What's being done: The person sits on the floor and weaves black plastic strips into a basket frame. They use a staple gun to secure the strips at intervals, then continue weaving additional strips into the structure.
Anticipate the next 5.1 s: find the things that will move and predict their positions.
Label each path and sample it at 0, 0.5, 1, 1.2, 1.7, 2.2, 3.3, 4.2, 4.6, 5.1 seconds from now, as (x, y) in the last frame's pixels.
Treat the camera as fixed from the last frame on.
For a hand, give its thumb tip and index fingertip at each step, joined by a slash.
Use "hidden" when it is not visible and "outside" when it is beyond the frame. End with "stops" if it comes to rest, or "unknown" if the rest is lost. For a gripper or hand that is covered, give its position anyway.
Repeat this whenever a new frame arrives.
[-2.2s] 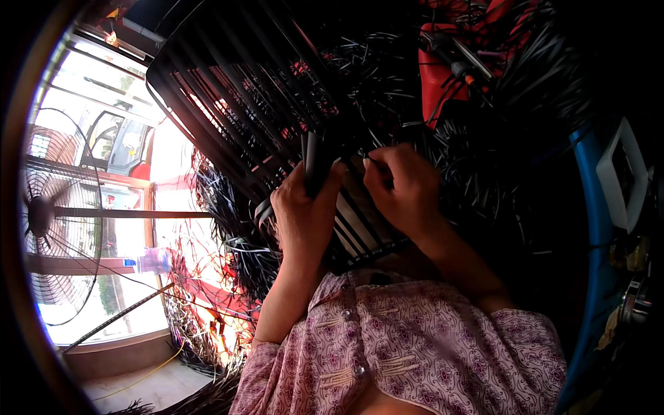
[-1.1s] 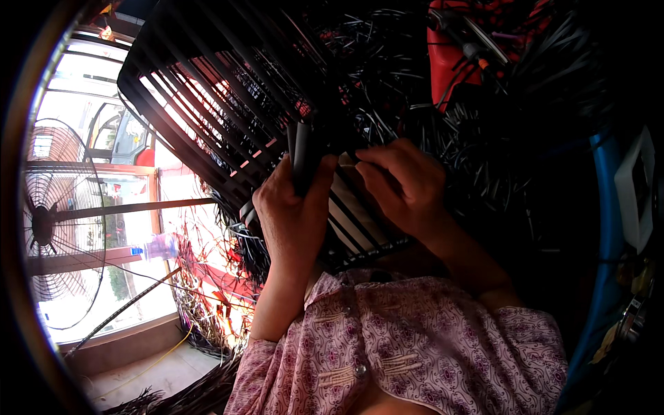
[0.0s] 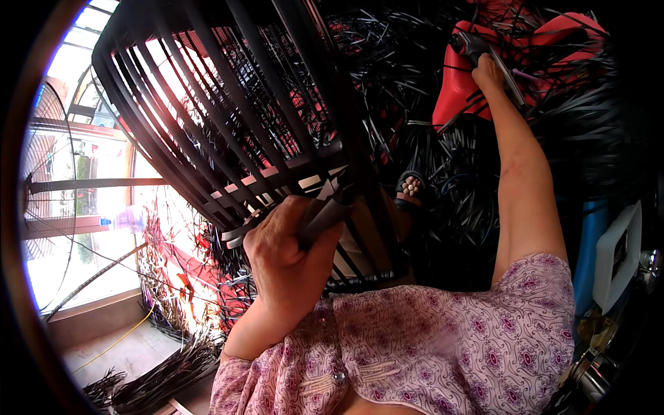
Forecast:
black slatted basket frame: (259, 130) (257, 143) (257, 157) (260, 154) (257, 157) (259, 157) (262, 159) (261, 161) (258, 155) (241, 115)
gray and red staple gun: (480, 54) (542, 89) (484, 265) (467, 273) (461, 279) (461, 277) (455, 283) (450, 283) (505, 227) (483, 42)
bunch of black plastic strips: (322, 216) (323, 199) (327, 192) (332, 187) (333, 187) (335, 188) (341, 189) (341, 187) (338, 183) (317, 213)
left hand: (335, 218)/(318, 212) (330, 209)/(311, 213) (335, 208)/(313, 213) (335, 207)/(313, 210) (334, 212)/(315, 209) (336, 213)/(316, 208) (334, 214)/(314, 211) (334, 215)/(311, 211) (331, 210)/(310, 207) (321, 228)/(306, 214)
right hand: (479, 69)/(485, 59) (526, 123)/(534, 111) (481, 250)/(486, 222) (476, 271)/(480, 237) (468, 277)/(469, 243) (474, 274)/(476, 236) (469, 295)/(477, 241) (470, 288)/(475, 245) (500, 223)/(508, 187) (487, 61)/(493, 54)

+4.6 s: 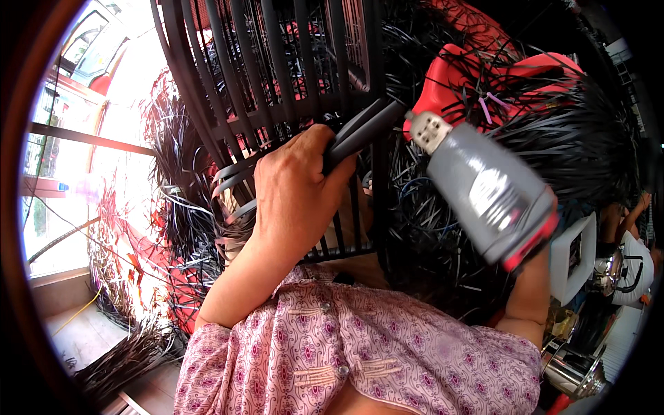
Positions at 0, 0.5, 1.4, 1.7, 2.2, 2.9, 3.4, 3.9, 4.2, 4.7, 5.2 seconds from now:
black slatted basket frame: (290, 93) (280, 53) (249, 92) (240, 141) (258, 130) (279, 116) (266, 122) (261, 120) (258, 121) (247, 175) (247, 175)
gray and red staple gun: (488, 189) (465, 65) (471, 93) stops
bunch of black plastic strips: (359, 132) (329, 160) (279, 99) (278, 198) (277, 173) (297, 164) (280, 171) (278, 177) (276, 177) (259, 264) (310, 248)
left hand: (346, 157)/(328, 151) (332, 175)/(319, 159) (291, 116)/(268, 138) (287, 216)/(261, 223) (292, 194)/(271, 201) (315, 191)/(289, 193) (299, 187)/(284, 199) (294, 190)/(278, 202) (291, 193)/(274, 200) (298, 285)/(302, 279) (333, 269)/(342, 280)
right hand: (484, 184)/(488, 161) (466, 81)/(472, 76) (350, 195)/(322, 183) (330, 253)/(316, 238) (331, 204)/(322, 181) (351, 195)/(344, 170) (352, 190)/(342, 170) (350, 188)/(349, 167) (348, 189)/(351, 166) (324, 292)/(318, 262) (355, 261)/(353, 251)

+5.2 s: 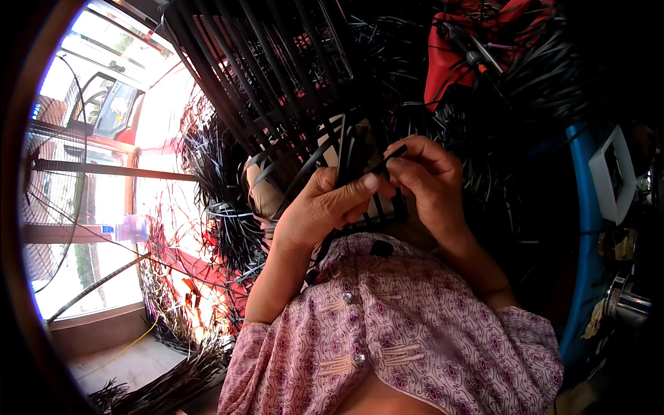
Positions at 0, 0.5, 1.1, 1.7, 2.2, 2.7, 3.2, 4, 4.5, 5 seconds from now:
bunch of black plastic strips: (351, 161) (375, 156) (368, 154) (334, 157) (307, 144) (332, 138) (343, 132) (335, 136) stops
left hand: (374, 172)/(387, 192) (386, 173)/(375, 185) (384, 170)/(381, 166) (356, 176)/(350, 176) (334, 155)/(331, 156) (346, 148)/(341, 149) (351, 141)/(334, 149) (347, 140)/(330, 147) stops
right hand: (393, 165)/(388, 155) (407, 154)/(413, 137) (402, 148)/(407, 135) (394, 154)/(393, 144) (379, 147)/(386, 134) (382, 146)/(385, 140) (382, 143)/(387, 134) (382, 139)/(379, 129) (378, 142)/(382, 126) (381, 135)/(377, 125)

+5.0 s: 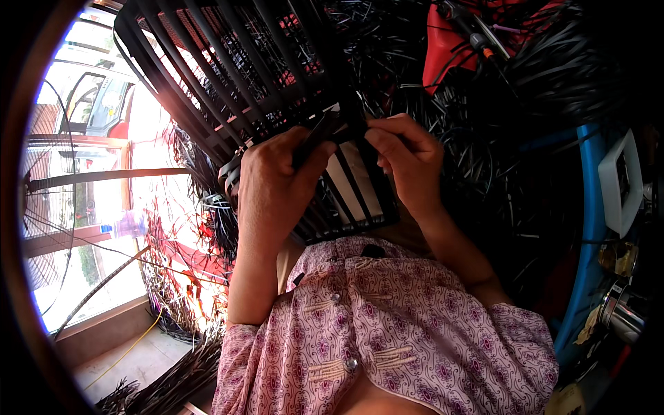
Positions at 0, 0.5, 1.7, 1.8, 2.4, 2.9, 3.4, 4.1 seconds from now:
black slatted basket frame: (261, 95) (261, 96) (256, 97) (257, 97) (256, 61) (264, 60) (253, 70) (253, 116)
gray and red staple gun: (472, 30) (472, 30) (472, 30) (472, 30) (470, 23) (466, 22) (513, 1) (451, 212)
bunch of black plastic strips: (315, 139) (317, 134) (310, 143) (311, 143) (308, 152) (317, 149) (305, 141) (303, 131)
left hand: (329, 143)/(309, 151) (328, 146)/(309, 150) (325, 149)/(309, 155) (325, 149)/(309, 155) (322, 152)/(309, 145) (323, 160)/(313, 127) (310, 147)/(299, 142) (306, 148)/(296, 146)
right hand: (371, 135)/(366, 124) (366, 133)/(367, 124) (370, 133)/(364, 124) (374, 130)/(365, 125) (448, 26)/(457, 16) (468, 29)/(470, 24) (508, 8)/outside (467, 209)/(457, 164)

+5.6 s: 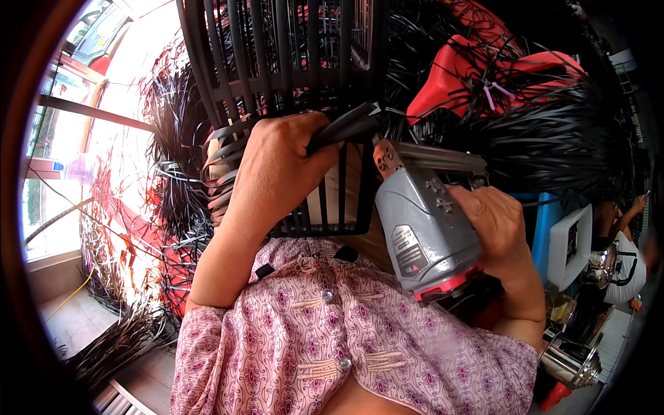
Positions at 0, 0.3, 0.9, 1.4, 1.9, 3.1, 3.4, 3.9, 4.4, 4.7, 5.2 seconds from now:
gray and red staple gun: (427, 220) (425, 219) (427, 221) (427, 222) (424, 220) (420, 230) stops
bunch of black plastic strips: (341, 128) (342, 127) (344, 128) (344, 129) (346, 130) (353, 136) stops
left hand: (326, 149)/(323, 134) (326, 146)/(321, 132) (326, 149)/(324, 134) (327, 151)/(323, 135) (328, 149)/(322, 137) (331, 156)/(327, 140) (332, 158)/(326, 142) stops
right hand: (456, 230)/(448, 186) (451, 223)/(446, 183) (439, 226)/(449, 188) (445, 227)/(449, 189) (441, 229)/(448, 187) (438, 238)/(449, 205) stops

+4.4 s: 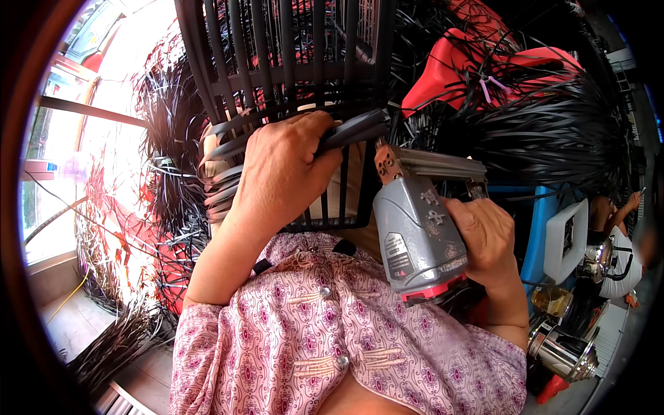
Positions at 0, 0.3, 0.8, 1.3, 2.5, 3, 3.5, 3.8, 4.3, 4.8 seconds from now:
black slatted basket frame: (294, 88) (294, 88) (295, 88) (295, 87) (285, 2) outside (287, 44) (269, 73) (272, 79) (272, 79)
gray and red staple gun: (419, 225) (419, 224) (419, 224) (418, 224) (472, 57) (474, 63) (472, 70) stops
bunch of black plastic strips: (353, 130) (353, 130) (353, 131) (354, 132) (336, 147) (331, 137) (265, 120) (303, 181) (320, 167) (320, 160)
left hand: (329, 150)/(326, 135) (331, 150)/(328, 134) (332, 153)/(329, 135) (332, 152)/(329, 134) (327, 157)/(327, 141) (329, 144)/(330, 124) (271, 117)/(263, 121) (330, 224)/(341, 234) (336, 191)/(361, 222) (338, 184)/(358, 211)
right hand: (438, 229)/(449, 195) (439, 230)/(449, 195) (438, 231)/(448, 195) (440, 231)/(448, 197) (467, 64)/(475, 62) (461, 63)/(480, 54) (442, 117)/(448, 101) (398, 189)/(403, 119) (382, 187)/(377, 173) (370, 202)/(393, 190)

